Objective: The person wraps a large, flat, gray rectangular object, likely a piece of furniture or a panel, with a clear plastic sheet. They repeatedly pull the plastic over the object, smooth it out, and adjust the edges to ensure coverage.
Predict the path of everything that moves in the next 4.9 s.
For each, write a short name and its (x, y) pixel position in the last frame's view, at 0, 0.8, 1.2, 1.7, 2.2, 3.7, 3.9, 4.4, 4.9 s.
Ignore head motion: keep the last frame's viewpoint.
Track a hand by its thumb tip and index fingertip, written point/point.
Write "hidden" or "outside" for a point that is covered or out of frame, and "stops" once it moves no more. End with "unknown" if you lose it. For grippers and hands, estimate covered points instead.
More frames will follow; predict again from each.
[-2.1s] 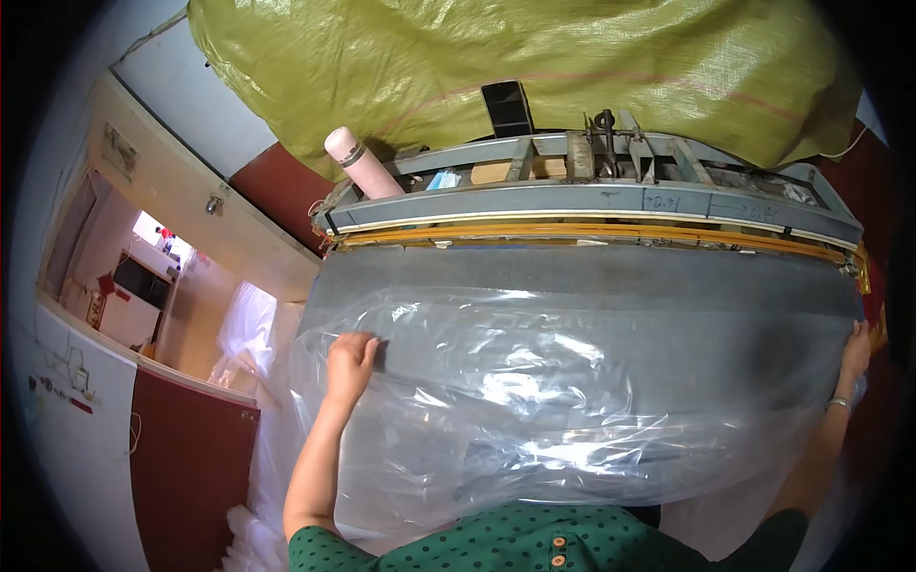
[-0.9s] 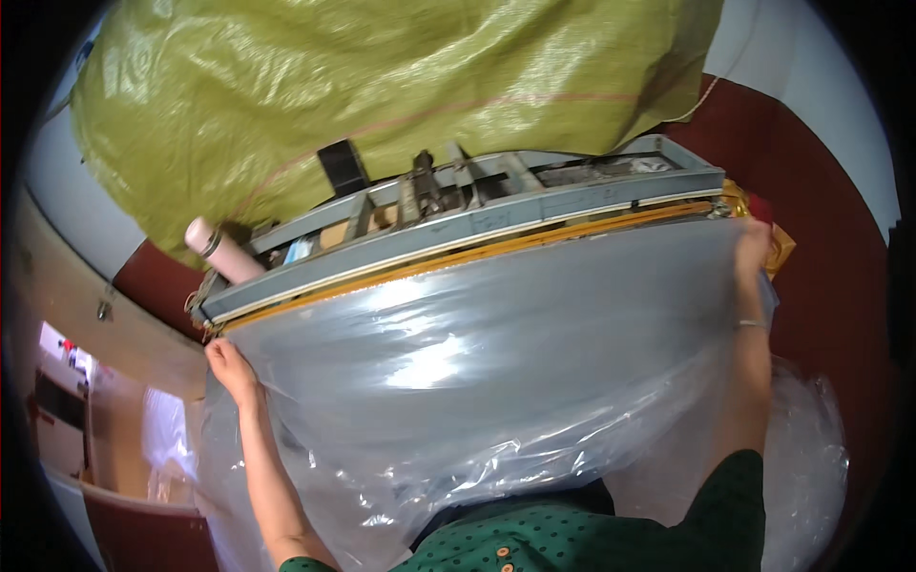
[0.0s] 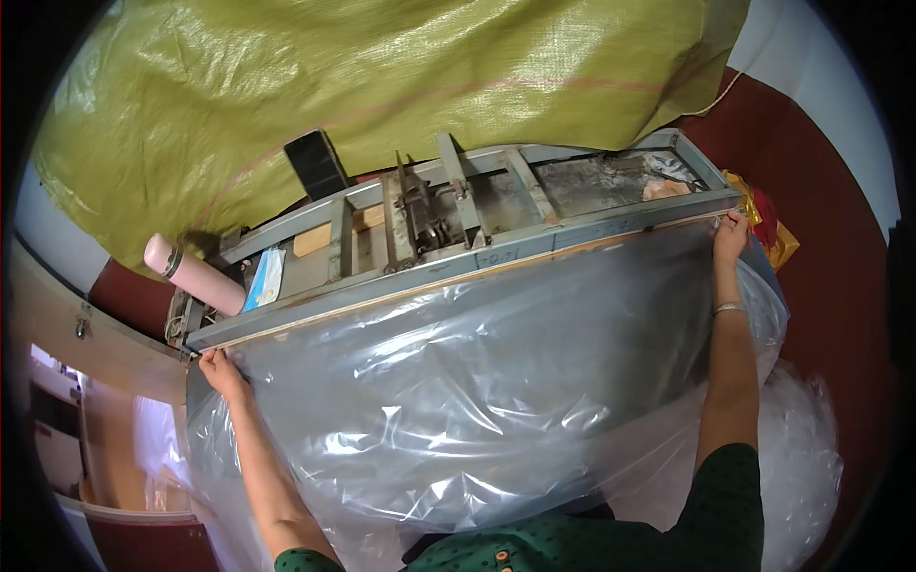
clear plastic sheet: (487, 393) (409, 499) (483, 491) (461, 515) (477, 451) (537, 436) (523, 437) (530, 436) (538, 432)
left hand: (216, 346)/(214, 349) (229, 495)/(230, 495) (376, 537)/(370, 531) (186, 483)/(187, 484) (209, 407)/(195, 396) (323, 475)/(281, 411) (356, 471)/(336, 442) (388, 420)/(363, 392) (330, 362)/(323, 363)
right hand: (727, 214)/(728, 212) (306, 421)/(315, 409) (742, 276)/(743, 282) (784, 268)/(784, 270) (763, 274)/(770, 279) (747, 266)/(753, 269) (752, 264)/(757, 270) (751, 263)/(755, 272) (783, 255)/(779, 255)

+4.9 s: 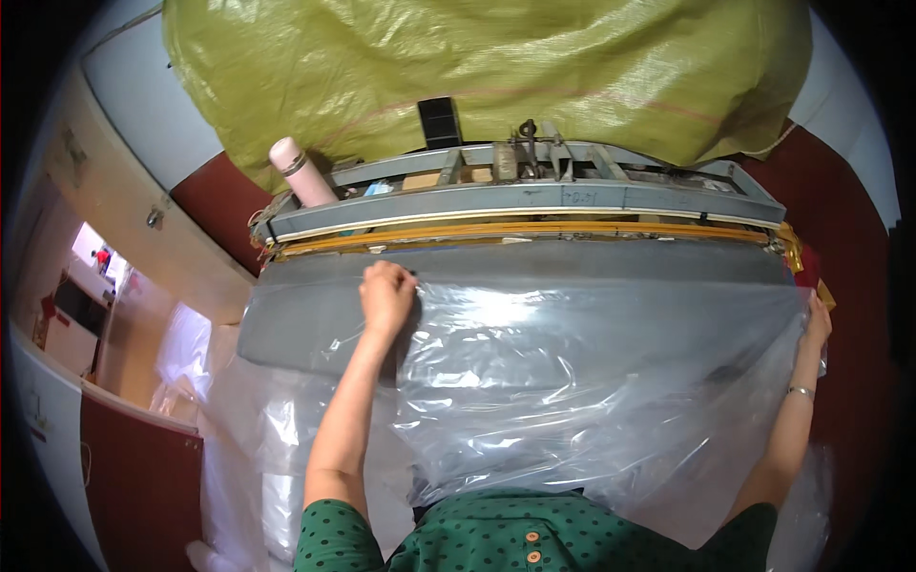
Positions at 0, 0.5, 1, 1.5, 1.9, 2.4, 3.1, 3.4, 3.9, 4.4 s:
clear plastic sheet: (572, 389) (554, 347) (549, 337) (551, 358) (592, 401) (538, 426) (501, 379) (502, 394) (554, 391) (621, 419)
left hand: (410, 280)/(404, 279) (332, 247)/(334, 254) (319, 253)/(317, 252) (355, 268)/(352, 269) (477, 287)/(476, 288) (446, 320)/(443, 305) (347, 389)/(337, 385) (376, 371)/(377, 353) (286, 302)/(278, 296) (671, 363)/(684, 346)
right hand: (812, 292)/(809, 292) (729, 233)/(729, 240) (739, 243)/(741, 243) (765, 267)/(767, 273) (795, 277)/(802, 268) (471, 313)/(468, 312) (728, 257)/(724, 252) (793, 307)/(796, 313) (800, 317)/(801, 315) (796, 300)/(796, 311)

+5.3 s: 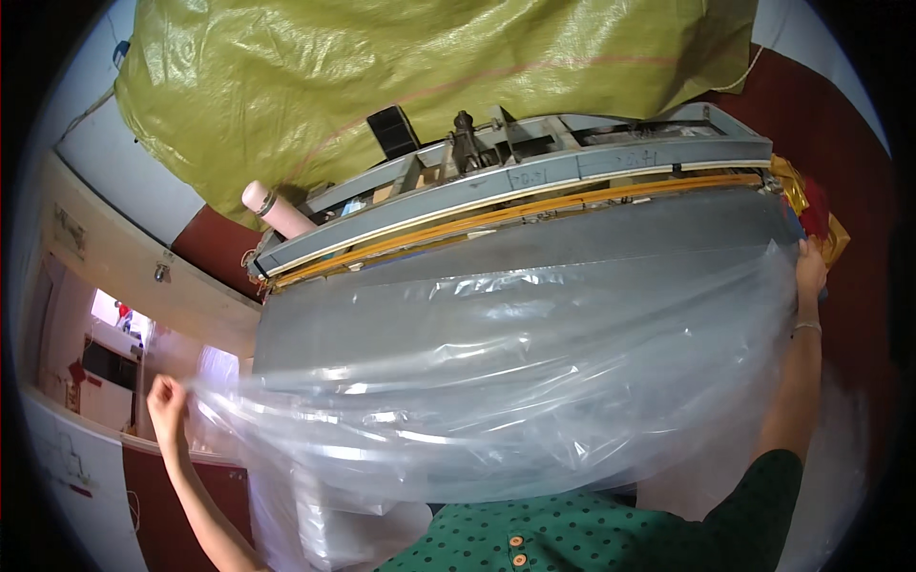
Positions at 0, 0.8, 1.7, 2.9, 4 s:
clear plastic sheet: (515, 393) (530, 386) (550, 351) (511, 345) (486, 370)
left hand: (185, 394)/(180, 391) (380, 312)/(374, 310) (325, 285)/(329, 290) (308, 298)/(303, 300) (312, 384)/(319, 391)
right hand: (805, 239)/(808, 244) (815, 245)/(818, 246) (775, 198)/(776, 204) (655, 145)/(661, 134) (718, 274)/(727, 279)

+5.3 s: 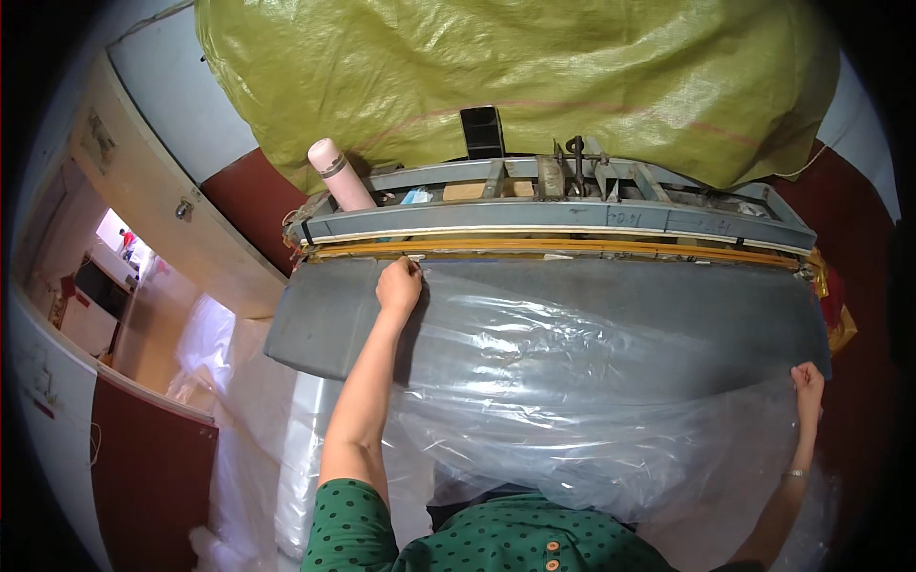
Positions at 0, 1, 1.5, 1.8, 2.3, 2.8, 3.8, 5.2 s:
clear plastic sheet: (565, 400) (565, 367) (552, 408) (554, 427) (521, 413) (501, 403) (411, 429) (287, 471)
left hand: (417, 269)/(413, 269) (364, 258)/(364, 258) (407, 310)/(406, 312) (524, 355)/(518, 354) (450, 391)/(435, 363) (239, 314)/(238, 310) (236, 335)/(231, 331) (291, 531)/(284, 529)
right hand: (796, 369)/(798, 378) (766, 263)/(767, 266) (772, 430)/(774, 438) (735, 372)/(739, 371) (623, 256)/(615, 257) (784, 291)/(777, 302) (838, 296)/(843, 295) (322, 486)/(313, 476)

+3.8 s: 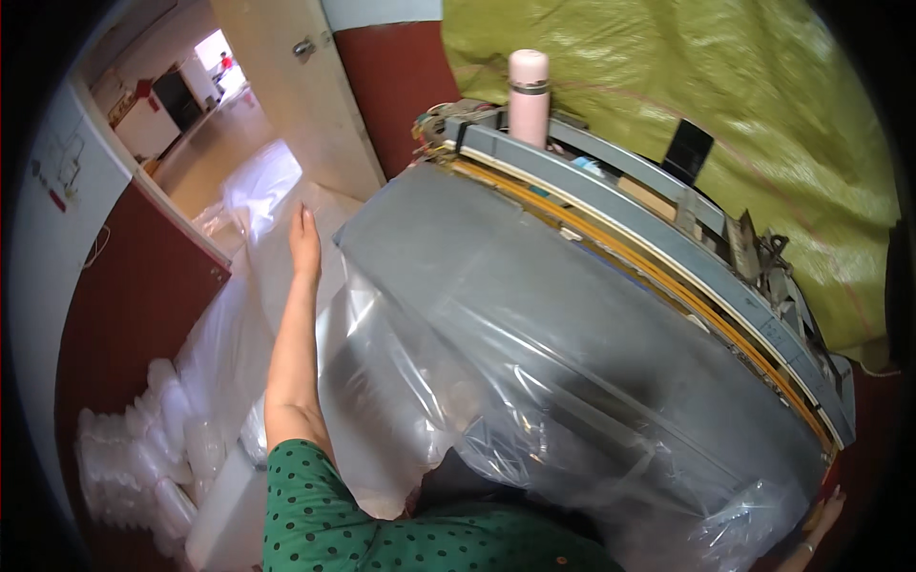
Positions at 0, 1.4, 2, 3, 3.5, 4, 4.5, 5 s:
clear plastic sheet: (465, 408) (314, 414) (344, 472) (533, 453) (664, 484) (686, 496) (694, 497) (689, 508)
left hand: (308, 210)/(302, 203) (290, 483)/(282, 477) (294, 394)/(298, 382) (464, 442)/(504, 393) (749, 367)/(731, 370) (738, 433)/(730, 427) (711, 425)/(704, 423) (655, 408)/(648, 400)
right hand: (837, 488)/(840, 490) (348, 442)/(341, 426) outside (656, 473)/(648, 465) (699, 531)/(709, 495) (793, 434)/(792, 436) (809, 438)/(802, 439) (787, 506)/(791, 503)

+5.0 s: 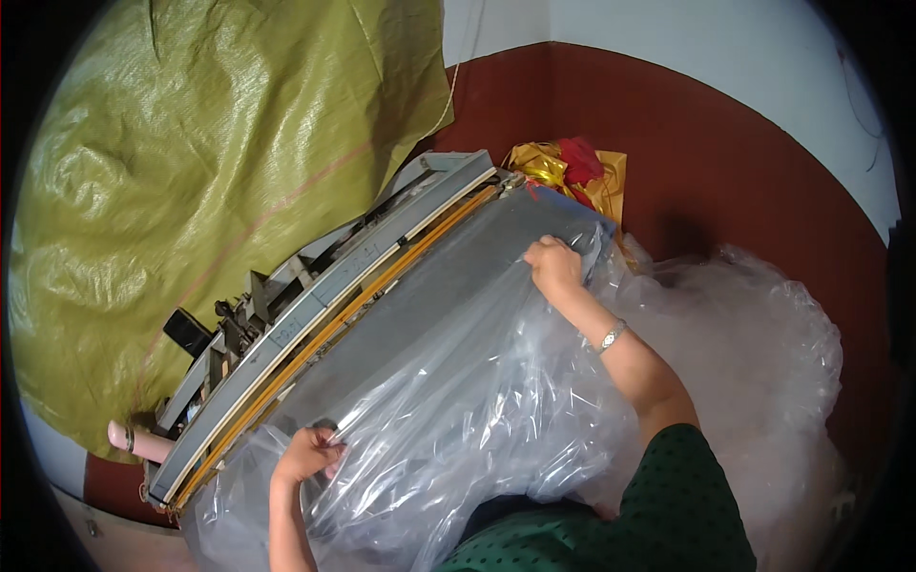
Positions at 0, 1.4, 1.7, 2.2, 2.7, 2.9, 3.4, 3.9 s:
clear plastic sheet: (465, 422) (397, 511) (350, 517) (397, 509) (414, 480) (383, 469) (374, 441) (372, 443)
left hand: (347, 451)/(338, 456) outside outside (259, 546)/(250, 535) (245, 502)/(242, 503) (204, 508)/(209, 510) (195, 479)/(201, 485) (197, 487)/(198, 489)
right hand: (535, 263)/(533, 257) (562, 214)/(569, 213) (554, 207)/(564, 209) (577, 203)/(584, 202) (614, 171)/(610, 169) (543, 187)/(544, 188) (483, 199)/(487, 200) (499, 196)/(499, 193)

